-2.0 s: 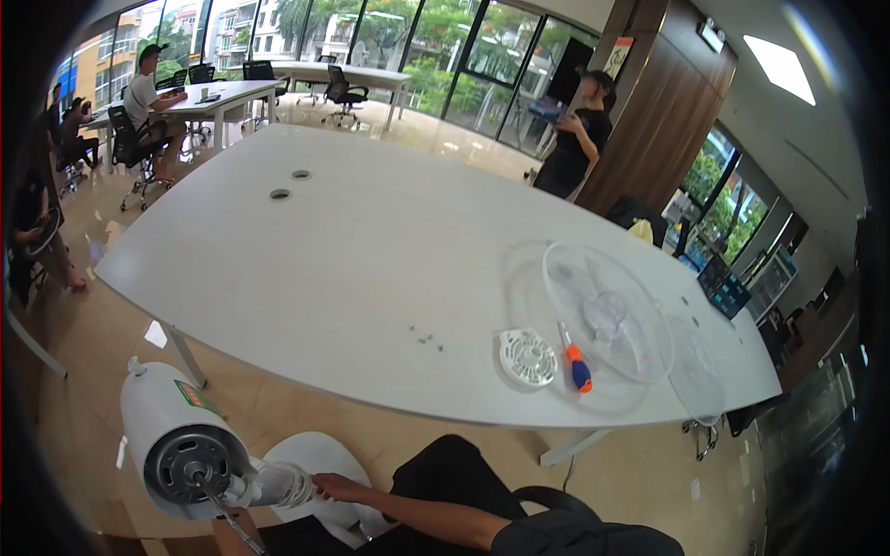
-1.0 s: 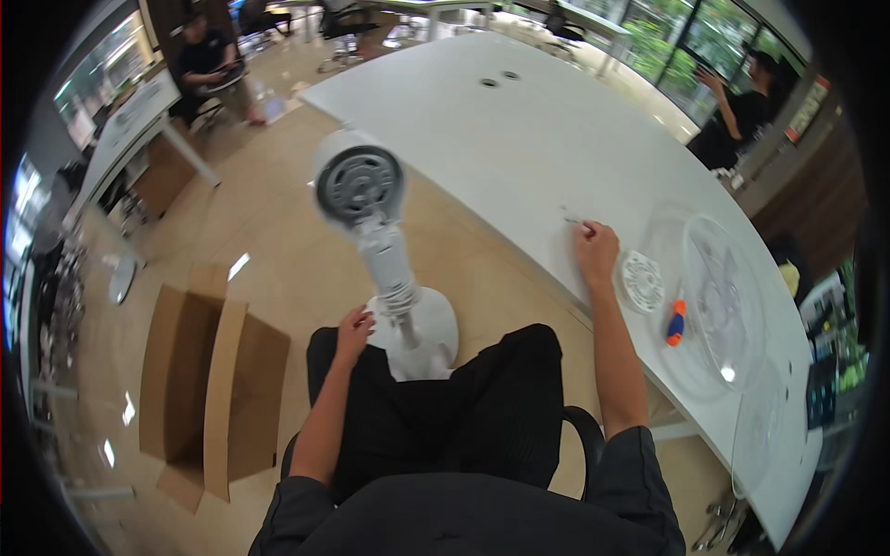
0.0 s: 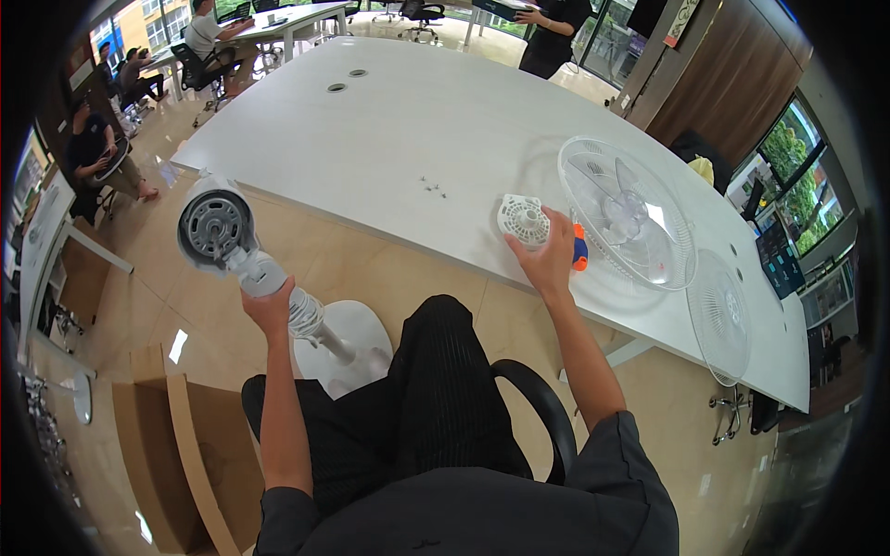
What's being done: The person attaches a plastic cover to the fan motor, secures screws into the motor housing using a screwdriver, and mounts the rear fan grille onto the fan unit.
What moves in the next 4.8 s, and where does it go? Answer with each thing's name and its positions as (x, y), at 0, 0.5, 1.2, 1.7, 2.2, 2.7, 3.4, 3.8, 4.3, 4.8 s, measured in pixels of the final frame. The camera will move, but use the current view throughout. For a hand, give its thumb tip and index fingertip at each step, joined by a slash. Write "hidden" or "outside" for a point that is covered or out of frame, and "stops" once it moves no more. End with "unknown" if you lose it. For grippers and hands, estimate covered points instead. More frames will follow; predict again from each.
white pedestal fan body: (257, 271) (271, 298) (225, 292) (225, 292) (225, 292) (232, 289) (239, 282) (243, 280) stops
round white slotted motor cover: (524, 221) (529, 227) (331, 365) (229, 271) (227, 233) (229, 233) (239, 233) (234, 229) (227, 224) (227, 216)
left hand: (288, 275)/(255, 271) (302, 296)/(272, 287) (239, 362)/(228, 317) (207, 317)/(197, 305) (215, 271)/(187, 254) (212, 263)/(193, 251) (191, 244)/(190, 215) (194, 236)/(190, 213) (188, 235)/(187, 212) (186, 230)/(189, 210)
right hand: (514, 237)/(543, 211) (508, 240)/(552, 214) (370, 404)/(295, 335) (235, 276)/(234, 226) (241, 216)/(245, 194) (242, 204)/(245, 189) (245, 219)/(247, 179) (246, 212)/(249, 177) stops

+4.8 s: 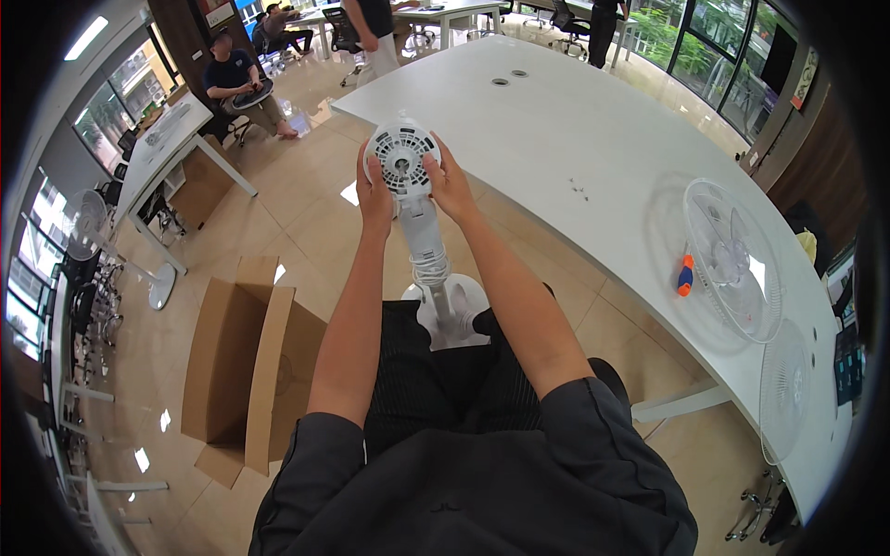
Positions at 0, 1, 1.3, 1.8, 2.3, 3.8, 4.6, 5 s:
white pedestal fan body: (416, 213) (422, 251) (418, 255) (420, 213) (415, 222) stops
round white slotted motor cover: (403, 160) (385, 203) (385, 203) (400, 172) (405, 173) (409, 166) (400, 168) (400, 168)
small metal screw: (585, 197) (589, 199) (591, 200) (482, 187) (443, 167) (473, 224) (484, 275) (480, 295)
left hand: (371, 156)/(373, 143) (439, 274)/(426, 246) (436, 276)/(421, 253) (424, 202)/(377, 140) (420, 204)/(368, 139) (428, 198)/(368, 135) (411, 243)/(378, 231) (468, 297)/(485, 302)
right hand: (423, 157)/(432, 137) (591, 197)/(602, 185) (592, 205)/(594, 209) (482, 195)/(480, 192) (449, 164)/(442, 166) (478, 225)/(475, 226) (484, 283)/(486, 275) (486, 303)/(487, 293)

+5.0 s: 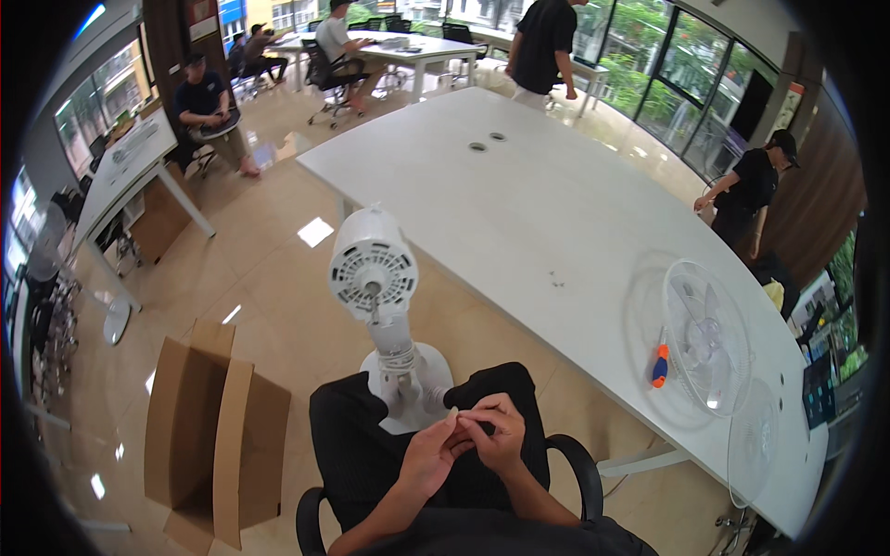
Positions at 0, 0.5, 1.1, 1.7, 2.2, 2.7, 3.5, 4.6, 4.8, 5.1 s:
orange and blue screwdriver: (661, 360) (661, 360) (659, 355) (660, 361) (536, 401) (438, 446) (437, 454) (443, 457) (470, 448) (490, 431)
small metal screw: (456, 413) (462, 413) (458, 415) (453, 419) (423, 369) (354, 409) (360, 417) (384, 411) (430, 396) (459, 363)
left hand: (444, 415)/(462, 419) (455, 419)/(467, 421) (451, 421)/(459, 415) (444, 422)/(451, 423) (414, 371)/(426, 371) (339, 405)/(356, 400) (341, 411)/(362, 411) (350, 418)/(380, 387) (386, 352)/(330, 300) (408, 310)/(337, 247)
right hand: (462, 420)/(464, 413) (466, 426)/(465, 417) (638, 360)/(663, 364) (654, 369)/(667, 377) (551, 432)/(549, 406) (467, 471)/(449, 437) (474, 468)/(442, 451) (471, 474)/(443, 456) (500, 468)/(471, 443) (516, 454)/(491, 435)

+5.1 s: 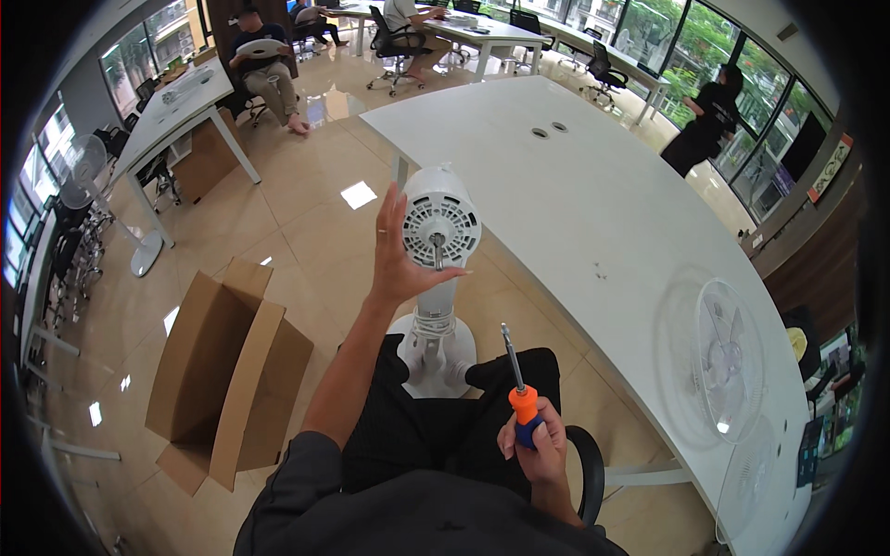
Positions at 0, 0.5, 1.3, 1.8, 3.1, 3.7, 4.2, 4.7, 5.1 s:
orange and blue screwdriver: (523, 400) (502, 391) (506, 312) (500, 296) (488, 271) (490, 272) (491, 282) (485, 265) (480, 263)
small metal screw: (505, 328) (472, 320) (468, 247) (470, 244) (463, 237) (460, 236) (465, 238) (466, 239) hidden
right hand: (544, 427)/(522, 406) (520, 419)/(504, 402) (505, 345)/(526, 322) (499, 327)/(522, 303) (491, 302)/(512, 277) (485, 299)/(510, 280) (494, 308)/(522, 287) (484, 283)/(504, 269) (477, 290)/(487, 278)

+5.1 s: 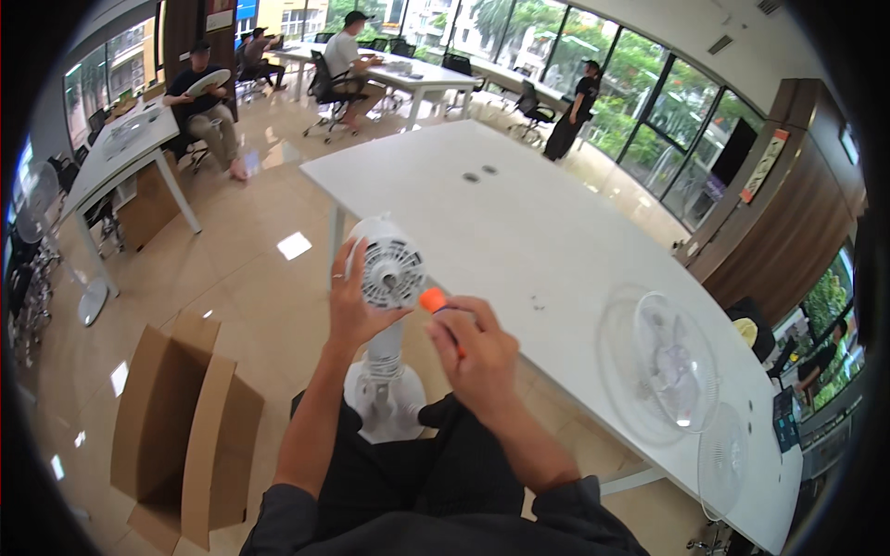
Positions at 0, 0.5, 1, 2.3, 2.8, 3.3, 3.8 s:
orange and blue screwdriver: (435, 303) (442, 310) (439, 302) (438, 313) (445, 310) (447, 314) (452, 314)
right hand: (435, 327)/(443, 316) (446, 329)/(474, 312) (436, 313)/(470, 306) (442, 335)/(466, 312) (444, 330)/(463, 316) (441, 329)/(467, 306) (451, 344)/(479, 317)

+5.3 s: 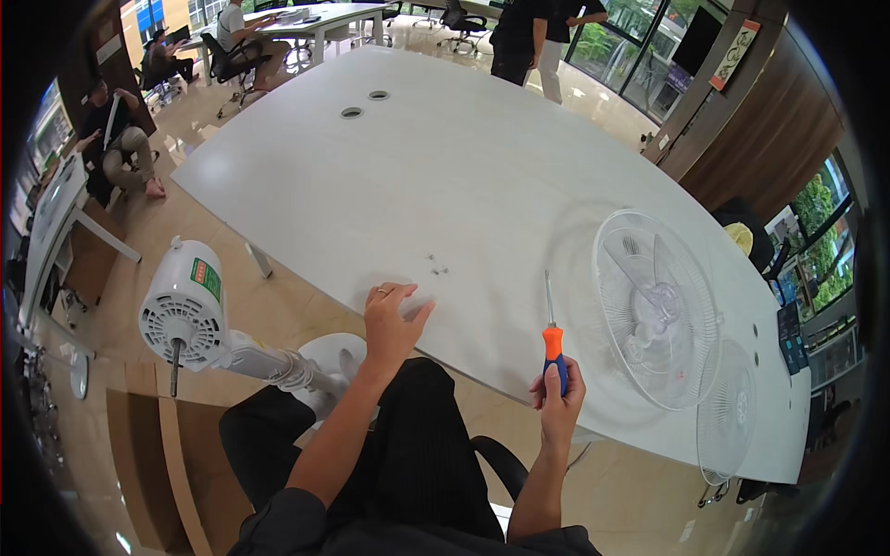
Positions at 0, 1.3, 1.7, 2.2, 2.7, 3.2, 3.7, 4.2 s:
orange and blue screwdriver: (553, 342) (540, 341) (450, 396) (381, 438) (358, 439) (346, 439) (343, 445) (339, 447)
small metal screw: (434, 271) (419, 280) (382, 342) (321, 393) (290, 398) (274, 409) (271, 418) (259, 419)
left hand: (425, 305)/(414, 291) (424, 286)/(418, 287) (375, 348)/(383, 350) (315, 377)/(324, 374) (286, 391)/(290, 383) (270, 400)/(274, 393) (265, 405)/(273, 401) (252, 409)/(268, 403)
right hand: (553, 363)/(547, 363) (538, 363)/(537, 365) (456, 420)/(451, 410) (396, 456)/(392, 444) (373, 460)/(368, 445) (358, 463)/(361, 437) (357, 468)/(360, 445) (357, 470)/(353, 454)

